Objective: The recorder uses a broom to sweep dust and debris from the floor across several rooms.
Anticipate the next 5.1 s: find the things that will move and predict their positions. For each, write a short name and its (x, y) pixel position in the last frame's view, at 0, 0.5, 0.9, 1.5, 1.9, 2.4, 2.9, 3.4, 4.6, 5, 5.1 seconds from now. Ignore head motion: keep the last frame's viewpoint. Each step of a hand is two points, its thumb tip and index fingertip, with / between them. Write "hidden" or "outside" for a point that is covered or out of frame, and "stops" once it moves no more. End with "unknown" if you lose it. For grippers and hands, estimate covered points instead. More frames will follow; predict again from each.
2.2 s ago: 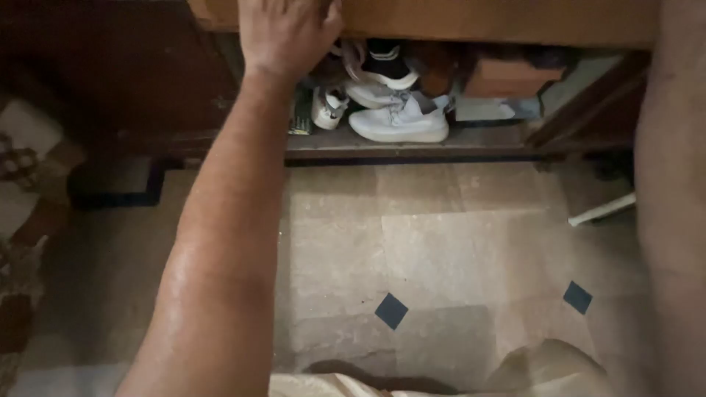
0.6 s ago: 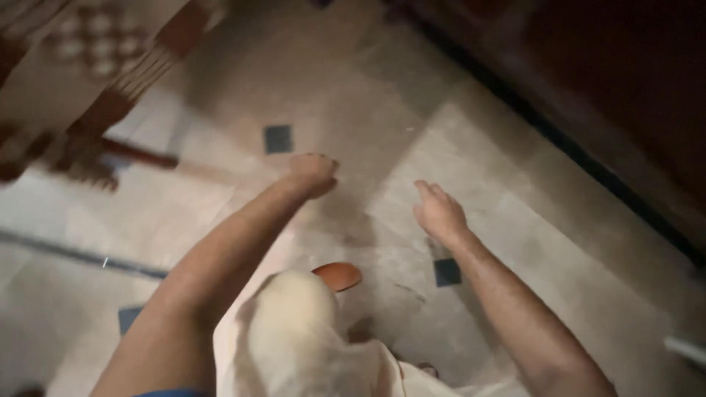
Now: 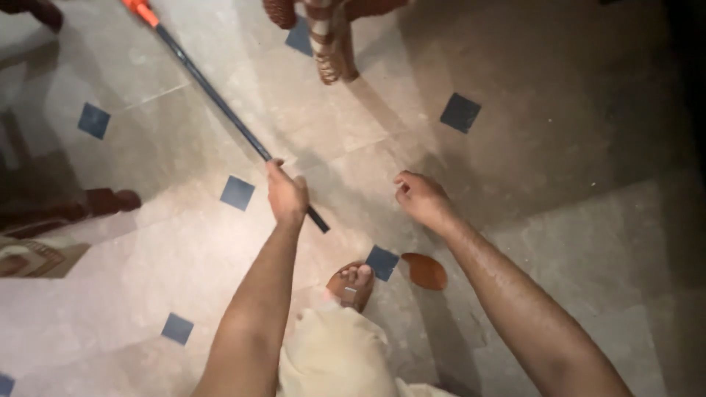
grass broom with black handle and orange-pink collar: (188, 64) outside outside (36, 150) (222, 302) outside outside outside outside (562, 363) outside
left hand: (298, 178)/(280, 162) (343, 260)/(327, 245) outside/(209, 389) (78, 376)/(100, 348) outside outside outside outside outside outside outside
right hand: (397, 192)/(396, 181) (370, 264)/(377, 263) (294, 96)/(285, 34) outside unknown

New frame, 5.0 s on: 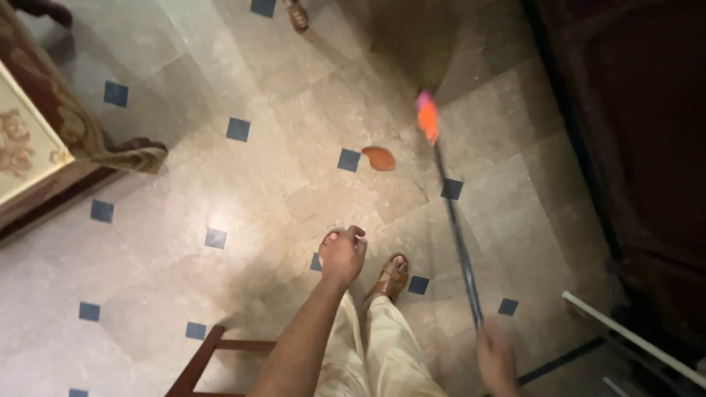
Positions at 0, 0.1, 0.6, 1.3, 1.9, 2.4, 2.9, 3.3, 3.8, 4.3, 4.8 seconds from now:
grass broom with black handle and orange-pink collar: (439, 160) (416, 205) (452, 215) (543, 124) (476, 201) (518, 191) (487, 153) (438, 129) (503, 209) (572, 250) (573, 286)
left hand: (361, 241)/(359, 234) (371, 248)/(369, 240) (430, 258)/(426, 254) (397, 240)/(393, 234) (431, 246)/(427, 241) (431, 270)/(425, 265) (443, 266)/(439, 261) (406, 260)/(402, 255) (429, 268)/(424, 263) (446, 269)/(443, 265) (464, 276)/(455, 274)
right hand: (477, 332)/(480, 321) (471, 378)/(473, 370) (459, 360)/(456, 362) (524, 152)/(515, 152) (518, 328)/(522, 314) (508, 282)/(510, 276) (495, 267)/(501, 249) (465, 218)/(467, 204) (508, 331)/(511, 318) (538, 273)/(543, 272) (524, 331)/(526, 334)

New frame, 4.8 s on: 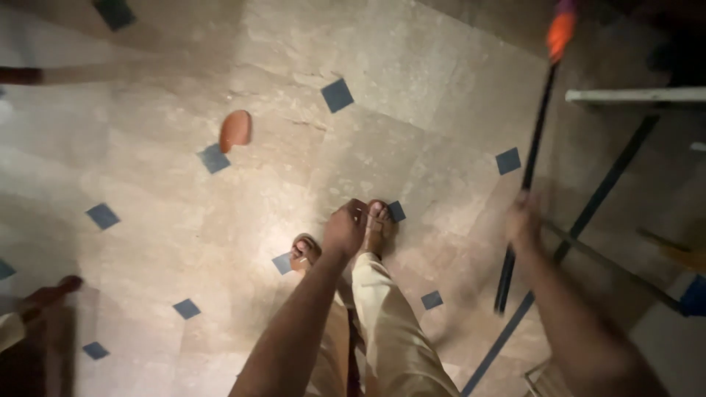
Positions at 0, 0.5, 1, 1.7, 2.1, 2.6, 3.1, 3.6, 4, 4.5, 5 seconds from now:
grass broom with black handle and orange-pink collar: (546, 99) (390, 203) (513, 189) (526, 181) (538, 109) (462, 10) (189, 298) (288, 114) (196, 367) outside (215, 296)
left hand: (371, 209)/(366, 211) (317, 270)/(316, 260) (336, 294)/(334, 284) (321, 301)/(321, 289) (354, 287)/(353, 277) (364, 265)/(362, 256) (312, 319)/(314, 304) outside outside outside outside
right hand: (517, 198)/(526, 196) (470, 371)/(473, 355) (506, 302)/(501, 297) (513, 349)/(512, 329) (477, 241)/(484, 220) (478, 103)/(477, 89) (389, 362)/(382, 332) (451, 260)/(460, 261) outside (572, 396)/(511, 262) (345, 316)/(353, 331)

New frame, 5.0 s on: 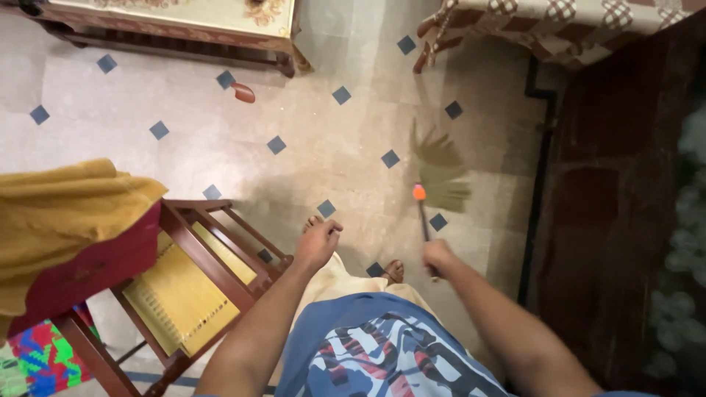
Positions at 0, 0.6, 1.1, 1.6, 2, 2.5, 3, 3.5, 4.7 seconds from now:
grass broom with black handle and orange-pink collar: (421, 204) (327, 132) (298, 121) (396, 3) outside outside outside outside outside
left hand: (336, 234)/(339, 229) (267, 169)/(272, 163) (252, 170)/(258, 163) (324, 65)/(327, 61) outside outside outside outside outside
right hand: (424, 254)/(425, 258) (413, 188)/(407, 180) (338, 162)/(338, 158) (491, 14)/(480, 17) outside outside outside outside outside

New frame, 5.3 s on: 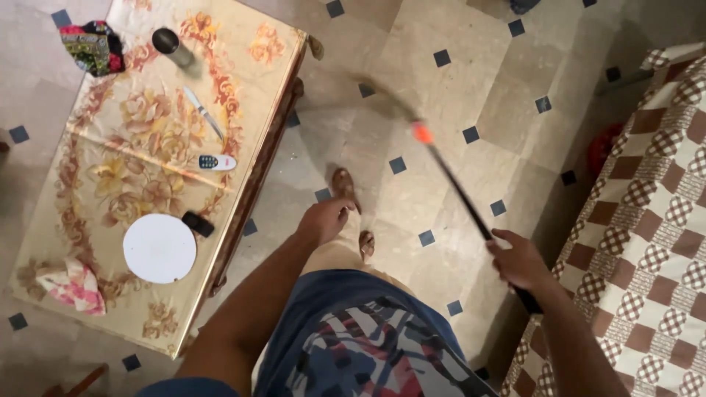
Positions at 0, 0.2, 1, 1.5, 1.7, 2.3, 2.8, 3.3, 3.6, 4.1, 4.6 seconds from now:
grass broom with black handle and orange-pink collar: (435, 152) (468, 131) (524, 20) outside outside outside outside outside outside outside outside
left hand: (345, 213)/(350, 207) (351, 174)/(356, 168) (352, 31)/(355, 30) outside outside outside outside outside outside outside outside
right hand: (482, 247)/(486, 232) (473, 192)/(471, 192) (537, 75)/(531, 78) outside outside outside outside outside outside outside outside

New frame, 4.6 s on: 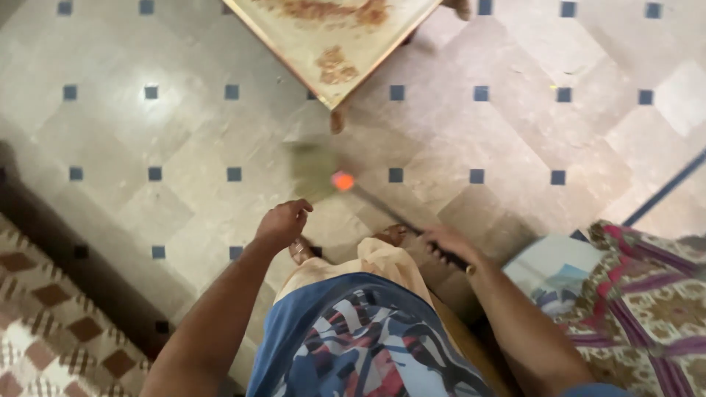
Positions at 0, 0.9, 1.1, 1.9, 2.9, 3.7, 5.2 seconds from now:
grass broom with black handle and orange-pink collar: (360, 193) (178, 231) (138, 223) (195, 185) (213, 174) (206, 174) (196, 89)
left hand: (304, 215)/(308, 210) (227, 264)/(230, 254) (225, 258)/(225, 244) (198, 219)/(200, 214) (203, 239)/(208, 232) (203, 241)/(207, 234) (156, 246)/(161, 242)
right hand: (427, 238)/(422, 234) (262, 314)/(267, 290) (237, 283)/(238, 277) (269, 238)/(270, 227) (248, 268)/(253, 254) (239, 276)/(243, 261) (226, 144)/(227, 134)

